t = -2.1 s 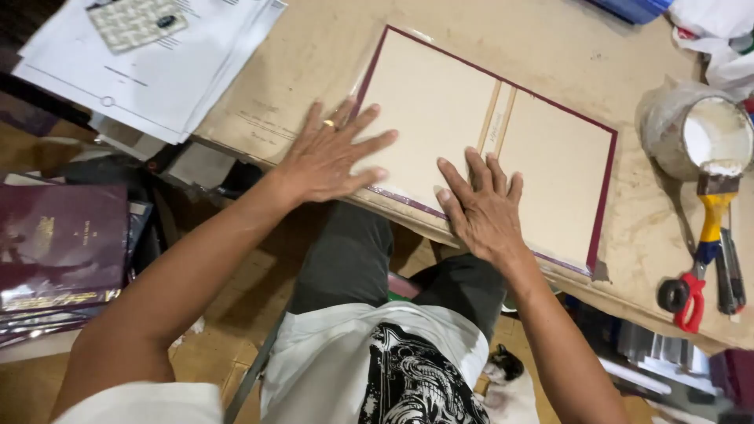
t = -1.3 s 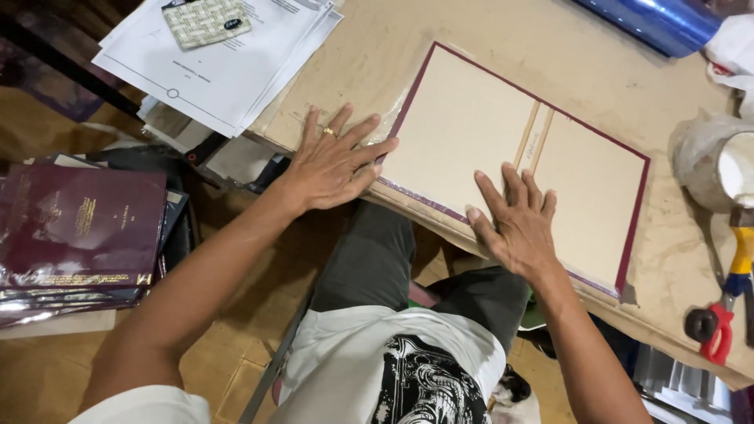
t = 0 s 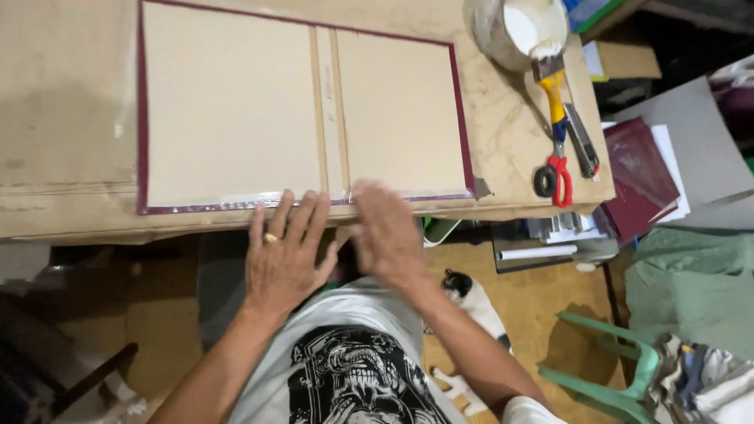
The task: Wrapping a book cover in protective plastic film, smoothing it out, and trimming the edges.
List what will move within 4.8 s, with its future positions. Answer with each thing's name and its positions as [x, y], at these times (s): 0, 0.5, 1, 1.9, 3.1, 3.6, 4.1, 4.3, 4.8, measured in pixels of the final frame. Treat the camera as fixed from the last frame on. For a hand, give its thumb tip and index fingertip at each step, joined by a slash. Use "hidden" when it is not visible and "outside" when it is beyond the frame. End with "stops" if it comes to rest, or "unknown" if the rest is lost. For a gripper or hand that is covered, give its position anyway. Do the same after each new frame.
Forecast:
maroon book cover with clear film: [316, 112] [316, 112] [316, 112] [325, 119] [298, 148] [285, 131] [278, 132] [275, 128] [286, 124]
left hand: [329, 243]/[329, 197] [275, 251]/[257, 201] [152, 211]/[128, 194] [142, 196]/[142, 202] [200, 277]/[204, 322] [154, 237]/[166, 281] [149, 234]/[153, 281] [142, 232]/[145, 280] [223, 242]/[167, 157]
right hand: [348, 227]/[348, 191] [439, 210]/[442, 179] [450, 199]/[444, 181] [487, 152]/[484, 144] [283, 146]/[295, 109] [257, 167]/[265, 113] [233, 264]/[213, 180] [223, 249]/[212, 177] [215, 223]/[203, 165]

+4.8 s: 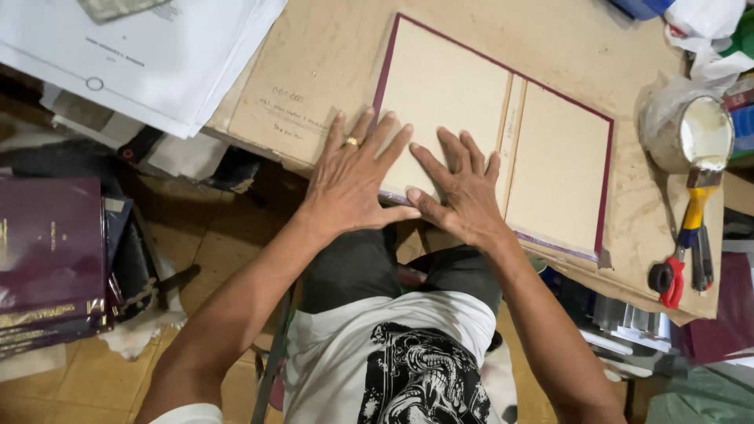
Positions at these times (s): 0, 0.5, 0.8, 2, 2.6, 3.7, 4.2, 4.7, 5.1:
maroon book cover with clear film: [497, 141] [497, 141] [497, 141] [497, 141] [497, 141] [494, 163] [538, 190] [472, 200] [467, 210]
left hand: [417, 215]/[408, 132] [382, 176]/[390, 132] [361, 111]/[368, 96] [404, 80]/[383, 24] [388, 184]/[405, 139] [354, 206]/[360, 195] [231, 97]/[238, 87] [350, 57]/[354, 59] [371, 58]/[363, 53]
right hand: [406, 197]/[412, 147] [447, 192]/[435, 161] [454, 153]/[451, 134] [417, 202]/[417, 140] [459, 217]/[447, 176] [552, 288]/[582, 260] outside [654, 186]/[642, 183] [652, 179]/[638, 189]

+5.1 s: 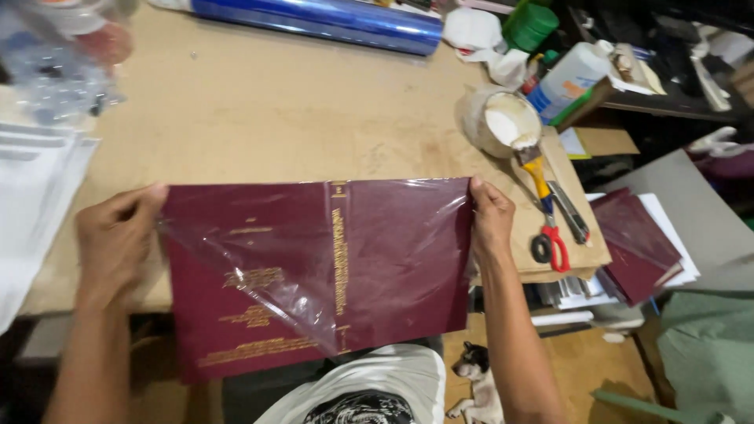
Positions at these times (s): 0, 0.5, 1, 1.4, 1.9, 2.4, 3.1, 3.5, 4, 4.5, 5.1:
maroon book cover with clear film: [330, 271] [340, 265] [341, 268] [344, 272] [334, 275] [329, 274] [332, 268] [343, 271] [341, 276] [306, 104] [317, 189]
left hand: [166, 189]/[162, 186] [157, 196]/[161, 191] [159, 203]/[174, 196] [173, 202]/[172, 196] [172, 209]/[169, 198] [165, 207]/[164, 201] [174, 200]/[170, 205] [171, 200]/[174, 213] [177, 212]/[180, 207] [55, 136]/[34, 132] [289, 288]/[278, 230]
right hand: [474, 178]/[468, 191] [475, 190]/[476, 193] [463, 182]/[466, 184] [469, 183]/[465, 187] [474, 185]/[463, 184] [468, 192]/[467, 182] [449, 196]/[451, 191] [455, 195]/[455, 197] [454, 201]/[458, 196] [589, 161]/[575, 157] [435, 259]/[427, 242]

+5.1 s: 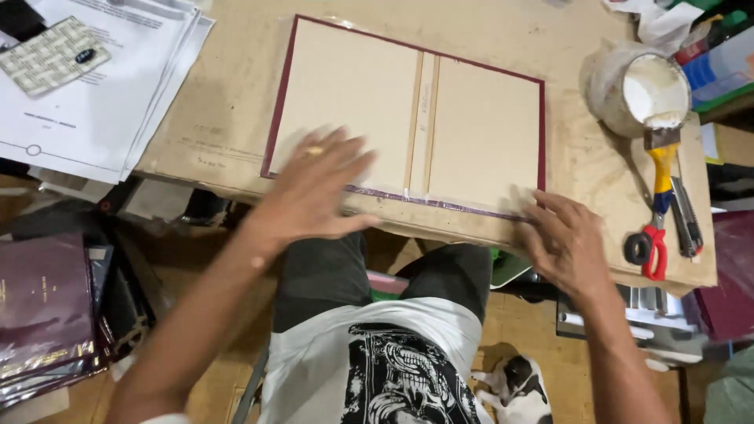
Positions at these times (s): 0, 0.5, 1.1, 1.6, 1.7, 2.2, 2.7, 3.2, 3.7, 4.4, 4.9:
maroon book cover with clear film: [415, 120] [415, 120] [415, 120] [413, 126] [412, 125] [372, 161] [353, 166] [371, 176] [433, 176] [446, 168] [442, 167]
red and black scissors: [653, 230] [653, 230] [653, 230] [653, 230] [653, 230] [653, 230] [653, 230] [653, 230] [653, 230] [653, 230] [647, 250]
left hand: [371, 216]/[373, 156] [420, 200]/[415, 137] [397, 101]/[394, 100] [380, 39]/[376, 38] [375, 36]/[374, 43] [276, 95]/[263, 103] [392, 273]/[390, 260] [309, 266]/[305, 249] [306, 247]/[310, 242] [314, 217]/[309, 227] [295, 224]/[296, 229]
right hand: [521, 229]/[518, 208] [400, 204]/[398, 155] [566, 213]/[571, 197] [469, 283]/[462, 273] [447, 281]/[437, 273] [349, 282]/[340, 290] [605, 271]/[610, 259] [501, 284]/[491, 271] [554, 269]/[550, 272] [602, 267]/[581, 274] [646, 288]/[647, 279]

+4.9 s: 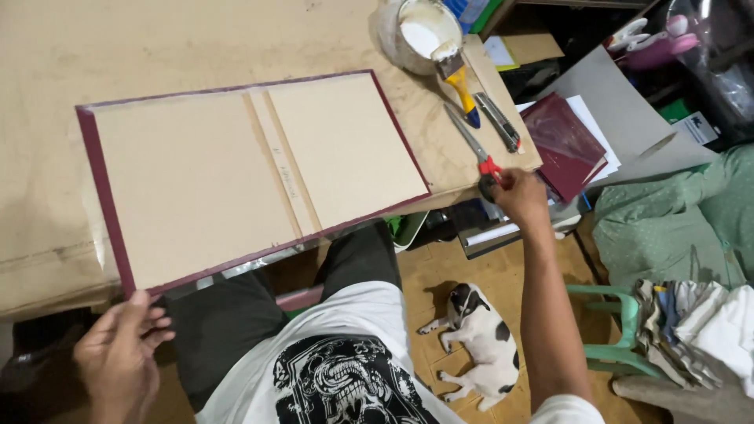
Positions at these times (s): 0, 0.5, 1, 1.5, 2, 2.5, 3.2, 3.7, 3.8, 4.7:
red and black scissors: [484, 160] [406, 290] [274, 331] [243, 340] [356, 309] [462, 291] [403, 290] [409, 306] [423, 301] [435, 295]
left hand: [142, 295]/[148, 300] [142, 301]/[151, 296] [139, 310]/[151, 305] [139, 317]/[154, 316] [130, 324]/[147, 340] [332, 296]/[337, 291] [395, 277]/[401, 269] [356, 258]/[371, 253] [345, 258]/[357, 255] [362, 275]/[340, 296]
right hand: [496, 191]/[494, 183] [434, 329]/[413, 305] [306, 345]/[308, 354] [273, 358]/[273, 363] [381, 336]/[367, 320] [455, 321]/[447, 318] [399, 305]/[399, 281] [401, 317]/[396, 300] [411, 314]/[408, 299] [430, 328]/[406, 337]

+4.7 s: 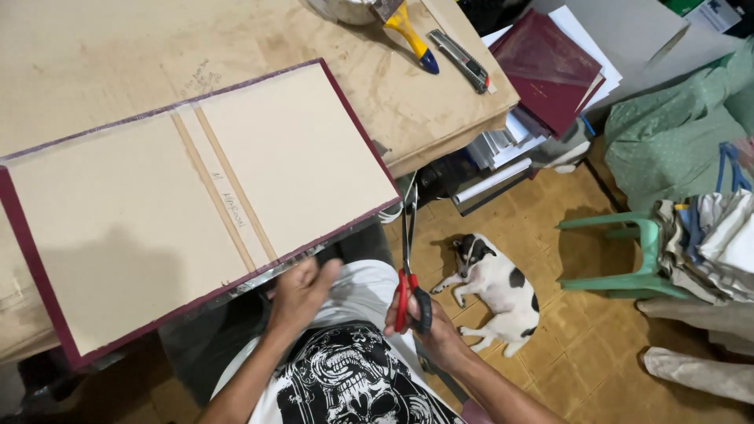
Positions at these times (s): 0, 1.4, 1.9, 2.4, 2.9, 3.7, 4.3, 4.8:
maroon book cover with clear film: [206, 200] [207, 201] [200, 203] [209, 206] [206, 206] [198, 216] [196, 214] [179, 228]
red and black scissors: [406, 271] [395, 264] [396, 270] [470, 260] [401, 87] [393, 95] stops
left hand: [332, 262]/[316, 286] [389, 204]/[393, 210] [413, 198]/[415, 211] [403, 214]/[413, 217] [354, 214]/[371, 254] [314, 217]/[366, 223] [349, 223]/[395, 236] [353, 242]/[351, 217]
right hand: [410, 305]/[391, 315] [386, 293]/[382, 302] [383, 299]/[388, 310] [459, 282]/[458, 279] [410, 118]/[420, 107] [343, 247]/[334, 237] [363, 236]/[363, 228] [357, 237]/[355, 219]

